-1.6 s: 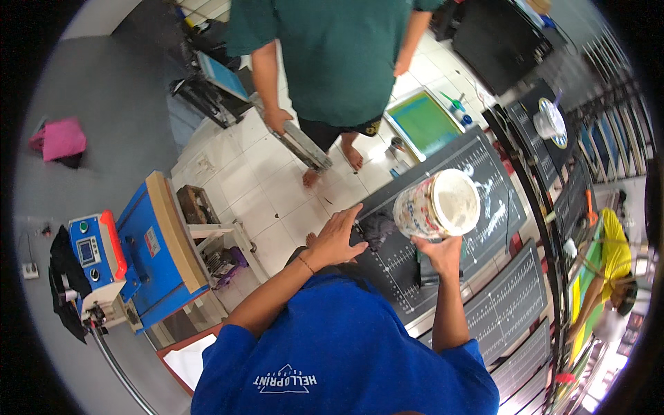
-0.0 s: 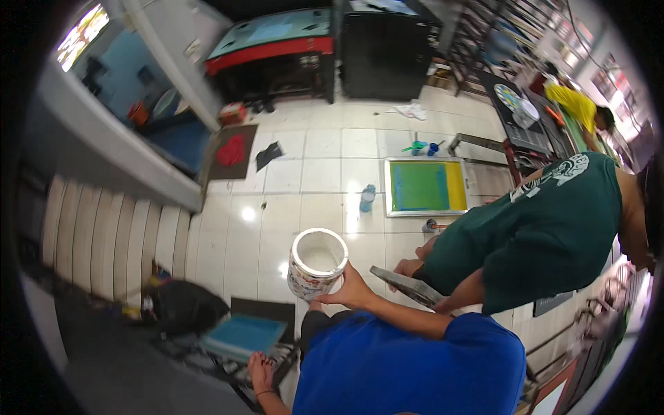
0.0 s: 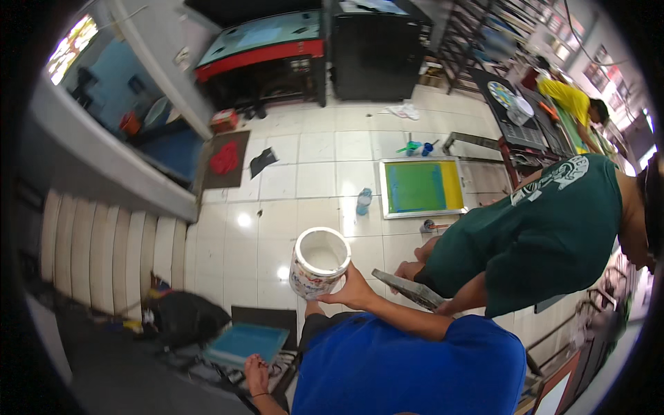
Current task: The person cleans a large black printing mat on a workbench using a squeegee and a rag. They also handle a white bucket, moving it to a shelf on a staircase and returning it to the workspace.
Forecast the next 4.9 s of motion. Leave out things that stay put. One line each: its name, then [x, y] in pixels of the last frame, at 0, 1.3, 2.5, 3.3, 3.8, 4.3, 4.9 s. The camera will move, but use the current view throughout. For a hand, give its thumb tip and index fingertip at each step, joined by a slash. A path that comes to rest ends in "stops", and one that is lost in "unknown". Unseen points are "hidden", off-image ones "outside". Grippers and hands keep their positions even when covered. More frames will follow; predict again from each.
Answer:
white paint-stained bucket: [319, 265] [436, 41] [531, 61] [558, 78] [562, 83] [563, 83] [566, 89]
left hand: [250, 354]/[255, 357] [370, 45]/[371, 46] [512, 69]/[511, 71] [540, 78]/[537, 82] [535, 75]/[531, 76] stops
right hand: [319, 297]/[330, 250] [417, 39]/[436, 45] [522, 56]/[528, 61] [551, 71]/[556, 78] [555, 75]/[560, 84] [557, 76]/[563, 85] [560, 81]/[564, 90]

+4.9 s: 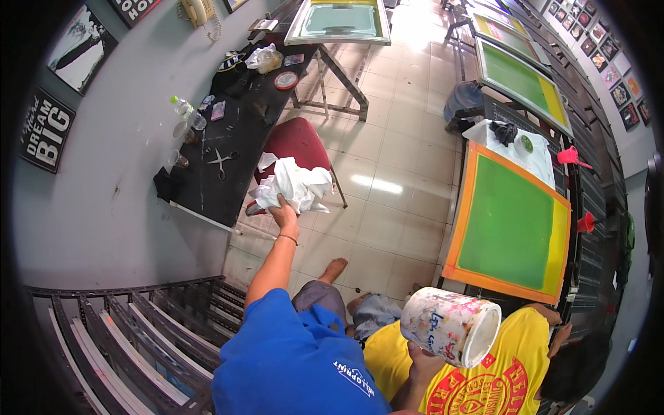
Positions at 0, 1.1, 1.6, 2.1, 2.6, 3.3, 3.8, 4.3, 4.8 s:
white paint-stained bucket: [449, 327] [441, 132] [452, 94] [448, 81] [436, 80] [436, 97] [458, 140] [439, 232] [337, 346]
red round lid: [285, 80] [285, 80] [285, 80] [285, 80] [290, 87] [407, 22] [493, 106] [479, 225] [357, 376]
white cloth: [295, 187] [295, 175] [299, 130] [310, 115] [310, 115] [310, 115] hidden hidden hidden
left hand: [279, 195]/[279, 202] [345, 176]/[338, 175] [336, 110]/[326, 105] [327, 70]/[329, 75] [297, 91]/[284, 79] [397, 15]/[407, 18] [471, 97]/[499, 90] [453, 201]/[503, 209] [336, 334]/[378, 383]
right hand: [407, 343]/[442, 324] [415, 148]/[441, 133] [430, 106]/[449, 97] [424, 92]/[446, 87] [411, 88]/[433, 86] [409, 95]/[440, 102] [435, 123]/[477, 152] [426, 203]/[461, 257] [359, 328]/[350, 376]

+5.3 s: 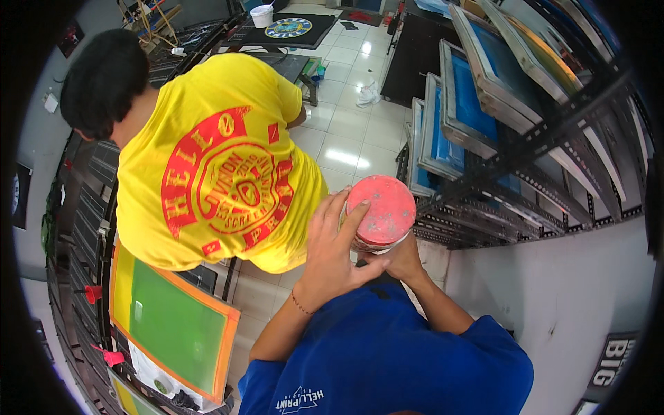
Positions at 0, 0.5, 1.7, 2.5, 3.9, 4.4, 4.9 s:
white paint-stained bucket: [376, 241] [355, 115] [355, 29] outside outside outside outside
red round lid: [380, 210] [370, 96] [369, 21] outside outside outside outside
left hand: [385, 257]/[369, 202] [367, 169]/[318, 125] [323, 63]/[326, 74] outside/[352, 1] outside outside outside
right hand: [361, 254]/[375, 210] [349, 136]/[359, 109] [346, 41]/[357, 31] outside outside outside outside

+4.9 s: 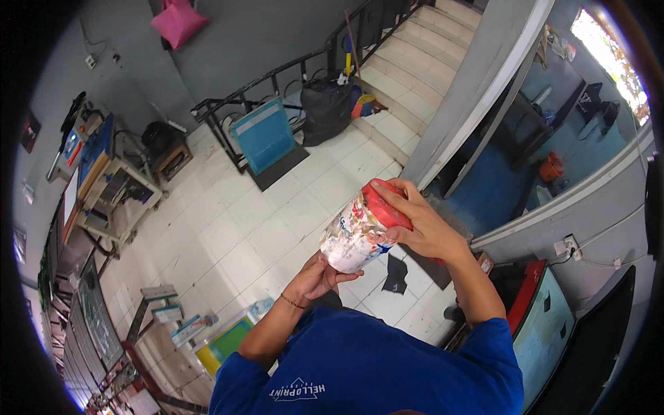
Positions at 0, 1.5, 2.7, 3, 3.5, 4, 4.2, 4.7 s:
white paint-stained bucket: [358, 232] [467, 37] outside outside outside outside outside hidden
red round lid: [388, 205] [478, 36] outside outside outside outside outside hidden
left hand: [320, 252]/[349, 238] [435, 5]/[438, 12] outside [447, 3]/[445, 6] outside outside outside outside
right hand: [383, 239]/[375, 187] [459, 34]/[469, 41] outside/[491, 2] outside outside outside outside unknown

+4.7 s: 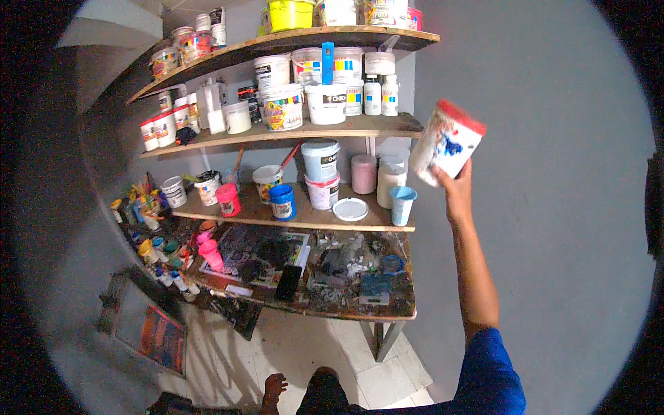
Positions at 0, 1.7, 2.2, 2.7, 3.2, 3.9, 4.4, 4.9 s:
white paint-stained bucket: [446, 146] [427, 16] [287, 27] [277, 31] [273, 35] [266, 36] [251, 38] [226, 42]
red round lid: [461, 116] outside [281, 1] [275, 6] [271, 9] [265, 15] [251, 14] [225, 22]
left hand: [279, 374]/[282, 373] [237, 282]/[244, 283] unknown
right hand: [433, 170]/[458, 147] [360, 10]/[376, 10] [226, 37]/[260, 30] [227, 47]/[244, 29] [223, 51]/[261, 21] [223, 49]/[254, 15] [377, 290]/[400, 285] [411, 375]/[431, 374]

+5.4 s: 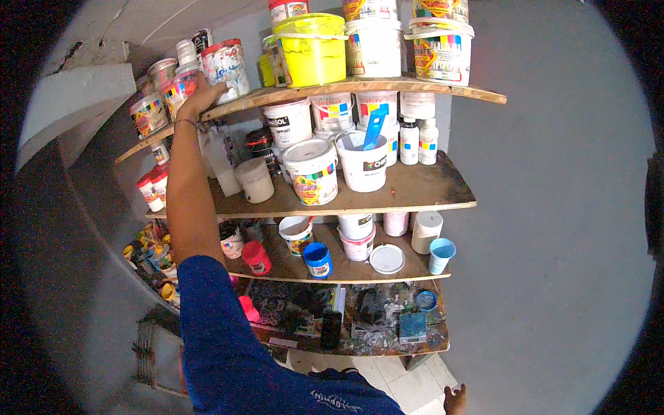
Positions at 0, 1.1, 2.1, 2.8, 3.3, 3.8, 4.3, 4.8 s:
left hand: [228, 84]/[209, 75] [479, 380]/[489, 377] outside outside outside unknown
right hand: [448, 385]/[466, 382] outside outside outside unknown

